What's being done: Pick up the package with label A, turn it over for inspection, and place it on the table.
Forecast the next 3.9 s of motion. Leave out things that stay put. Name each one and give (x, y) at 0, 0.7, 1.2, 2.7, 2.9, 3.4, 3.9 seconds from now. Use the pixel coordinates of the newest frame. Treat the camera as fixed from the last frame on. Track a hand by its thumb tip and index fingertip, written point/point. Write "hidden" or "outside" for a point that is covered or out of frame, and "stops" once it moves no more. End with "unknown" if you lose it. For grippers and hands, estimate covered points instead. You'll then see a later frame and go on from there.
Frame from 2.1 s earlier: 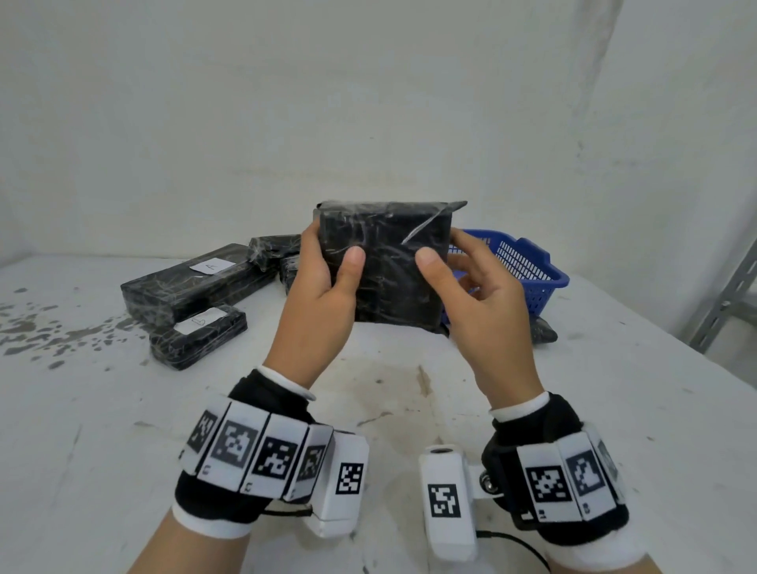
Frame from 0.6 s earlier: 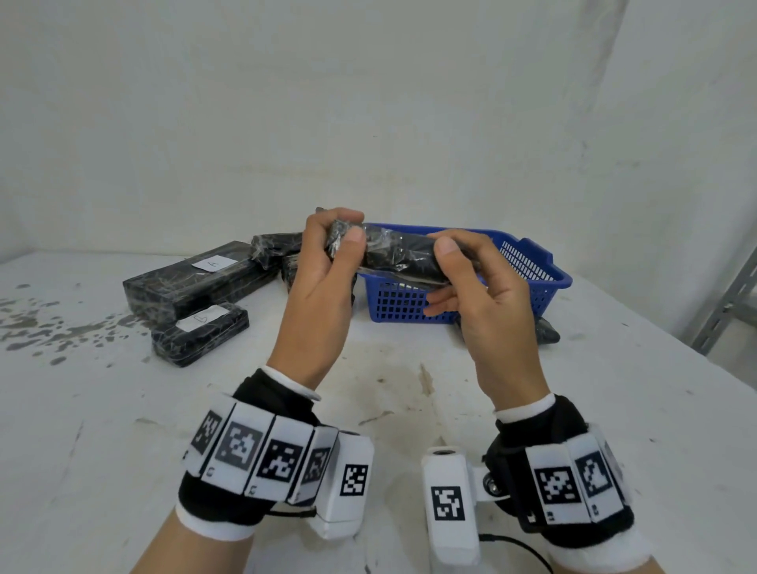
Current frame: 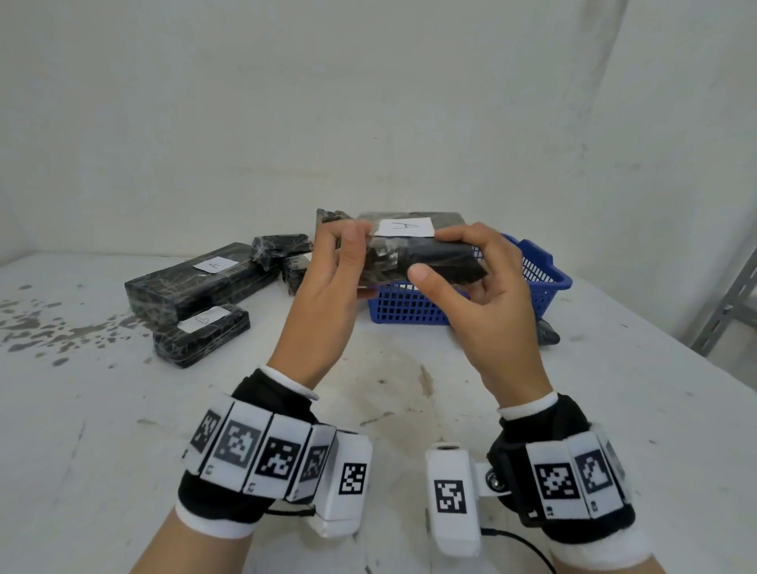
square black wrapped package labeled A: (408, 249) (407, 236) (399, 242) (407, 294) (386, 271) (393, 229) (396, 236)
left hand: (361, 222)/(380, 227) (381, 256)/(351, 203) (372, 241)/(352, 209) (384, 239)/(370, 241) (357, 226)/(325, 205) (364, 254)/(337, 234) (408, 252)/(351, 218)
right hand: (415, 267)/(434, 232) (414, 276)/(464, 207) (427, 268)/(460, 209) (426, 255)/(449, 250) (437, 247)/(455, 220) (437, 259)/(462, 207) (419, 274)/(456, 210)

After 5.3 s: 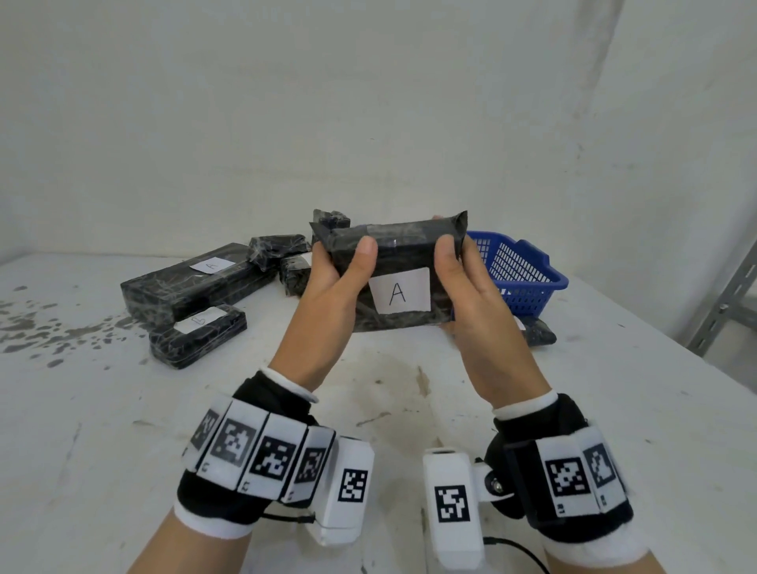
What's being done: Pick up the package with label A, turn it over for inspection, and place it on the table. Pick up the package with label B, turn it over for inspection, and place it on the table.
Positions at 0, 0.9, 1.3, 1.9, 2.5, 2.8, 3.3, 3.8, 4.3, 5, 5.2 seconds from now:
square black wrapped package labeled A: (396, 275) (391, 283) (393, 268) (396, 338) (433, 339) (444, 344) (440, 341) (431, 343) stops
small oblong black wrapped package labeled B: (199, 334) (199, 334) (199, 334) (199, 334) (199, 334) (199, 334) (199, 334) (226, 324) (219, 323) (389, 232) (394, 229)
left hand: (369, 234)/(368, 226) (376, 241)/(378, 242) (361, 266)/(334, 226) (374, 326)/(366, 337) (426, 348)/(401, 331) (433, 355)/(405, 334) (430, 339)/(396, 327) (250, 307)/(203, 288) (215, 340)/(189, 321) (350, 238)/(340, 202) (351, 236)/(342, 196)
right hand: (435, 245)/(420, 221) (425, 247)/(413, 259) (437, 258)/(438, 239) (545, 310)/(543, 307) (541, 328)/(541, 332) (543, 330)/(544, 332) (543, 322)/(540, 324) (486, 280)/(475, 276) (389, 284)/(377, 280) (434, 247)/(447, 194) (436, 240)/(438, 199)

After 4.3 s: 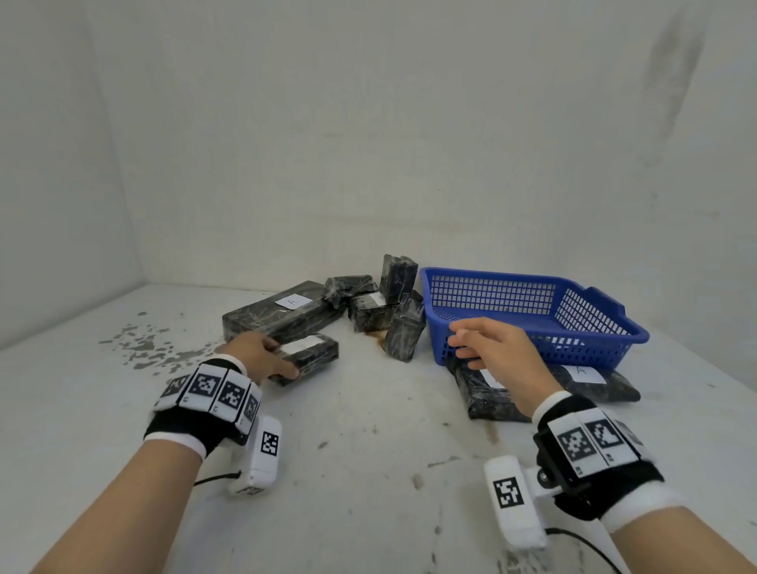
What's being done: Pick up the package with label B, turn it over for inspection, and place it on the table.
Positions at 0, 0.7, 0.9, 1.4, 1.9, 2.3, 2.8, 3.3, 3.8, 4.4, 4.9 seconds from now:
small oblong black wrapped package labeled B: (302, 356) (469, 288) (476, 287) (483, 289) (478, 296) (476, 297) (481, 311) (478, 314) (478, 313) (472, 308) (476, 314)
left hand: (299, 372)/(276, 352) (434, 291)/(423, 258) (437, 292)/(426, 254) (471, 309)/(433, 252) (459, 299)/(434, 256) (441, 282)/(433, 254) (451, 284)/(445, 272) (466, 296)/(438, 274) (448, 281)/(444, 285) (435, 272)/(442, 285) (465, 283)/(447, 289)
right hand: (461, 330)/(450, 327) (510, 301)/(522, 252) (515, 297)/(514, 257) (502, 307)/(520, 254) (490, 306)/(516, 260) (513, 289)/(517, 261) (519, 284)/(526, 283) (487, 303)/(516, 276) (506, 290)/(528, 268) (511, 287)/(507, 295) (488, 301)/(494, 303)

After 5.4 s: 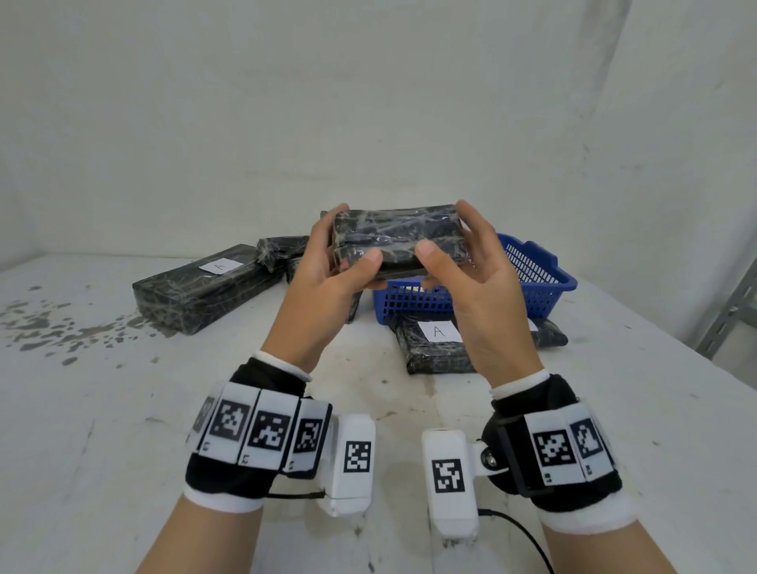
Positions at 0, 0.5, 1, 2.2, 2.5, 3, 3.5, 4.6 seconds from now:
small oblong black wrapped package labeled B: (397, 240) (396, 249) (400, 249) (403, 244) (404, 254) (394, 252) (389, 238) (396, 264)
left hand: (381, 249)/(354, 203) (385, 245)/(353, 206) (358, 226)/(358, 199) (373, 231)/(377, 228) (389, 239)/(383, 227) (367, 218)/(368, 227) (356, 225)/(348, 200) (381, 241)/(359, 228)
right hand: (421, 244)/(454, 197) (398, 248)/(434, 205) (428, 241)/(434, 205) (424, 242)/(438, 205) (420, 246)/(435, 234) (432, 236)/(421, 217) (437, 236)/(443, 196) (414, 250)/(426, 226)

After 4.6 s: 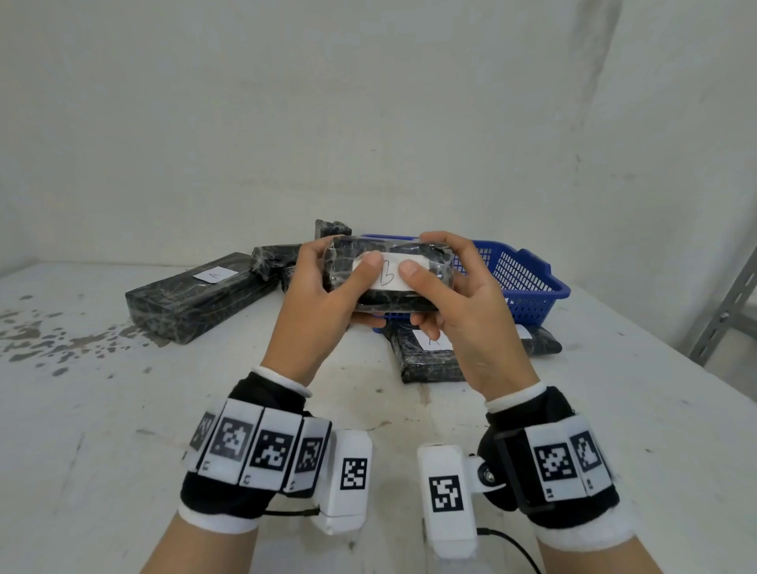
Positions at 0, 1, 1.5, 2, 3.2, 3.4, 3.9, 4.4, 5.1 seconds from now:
left hand: (374, 251)/(353, 238) (356, 233)/(362, 250) (371, 243)/(349, 244) (398, 263)/(361, 222) (378, 248)/(395, 227) (383, 251)/(395, 243) (376, 266)/(382, 253) (386, 264)/(370, 230) (385, 258)/(379, 246)
right hand: (407, 260)/(419, 236) (429, 246)/(412, 239) (409, 260)/(402, 261) (422, 245)/(392, 248) (403, 257)/(401, 245) (411, 261)/(400, 251) (404, 261)/(413, 222) (404, 273)/(425, 223) (405, 263)/(403, 239)

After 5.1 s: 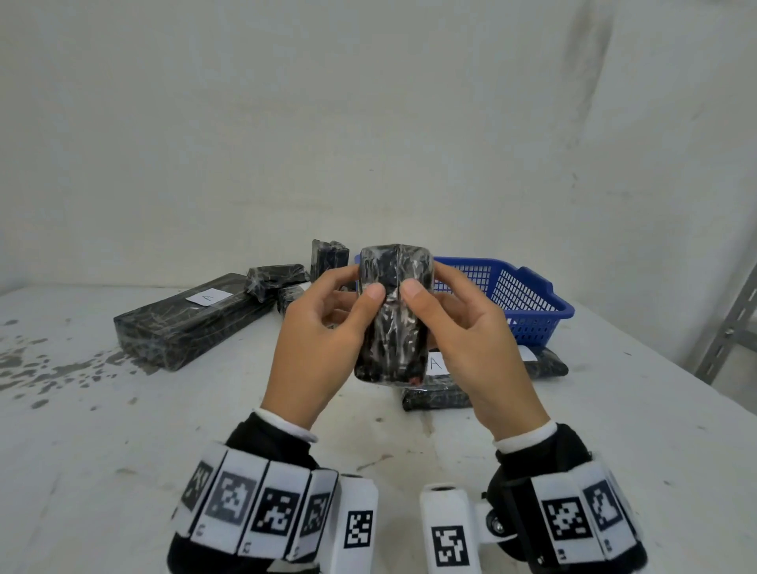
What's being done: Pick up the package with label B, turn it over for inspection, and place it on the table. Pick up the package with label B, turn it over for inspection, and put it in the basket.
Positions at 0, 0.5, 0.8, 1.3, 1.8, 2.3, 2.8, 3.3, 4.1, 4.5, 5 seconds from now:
small oblong black wrapped package labeled B: (394, 314) (387, 311) (387, 303) (387, 297) (385, 292) (389, 310) (391, 340) (409, 294) (589, 400) (585, 384) (585, 384)
left hand: (385, 283)/(378, 270) (377, 272)/(374, 265) (379, 272)/(376, 270) (372, 268)/(376, 286) (370, 290)/(356, 259) (375, 288)/(369, 255) (370, 276)/(370, 264) (358, 284)/(351, 259) (405, 366)/(403, 381) (374, 343)/(364, 348) (359, 322)/(323, 298)
right hand: (406, 287)/(403, 262) (410, 280)/(406, 265) (408, 294)/(394, 268) (402, 289)/(394, 273) (393, 308)/(433, 231) (399, 295)/(423, 237) (407, 284)/(408, 260) (428, 297)/(444, 258) (559, 383)/(568, 395) (557, 353)/(566, 363) (494, 304)/(493, 299)

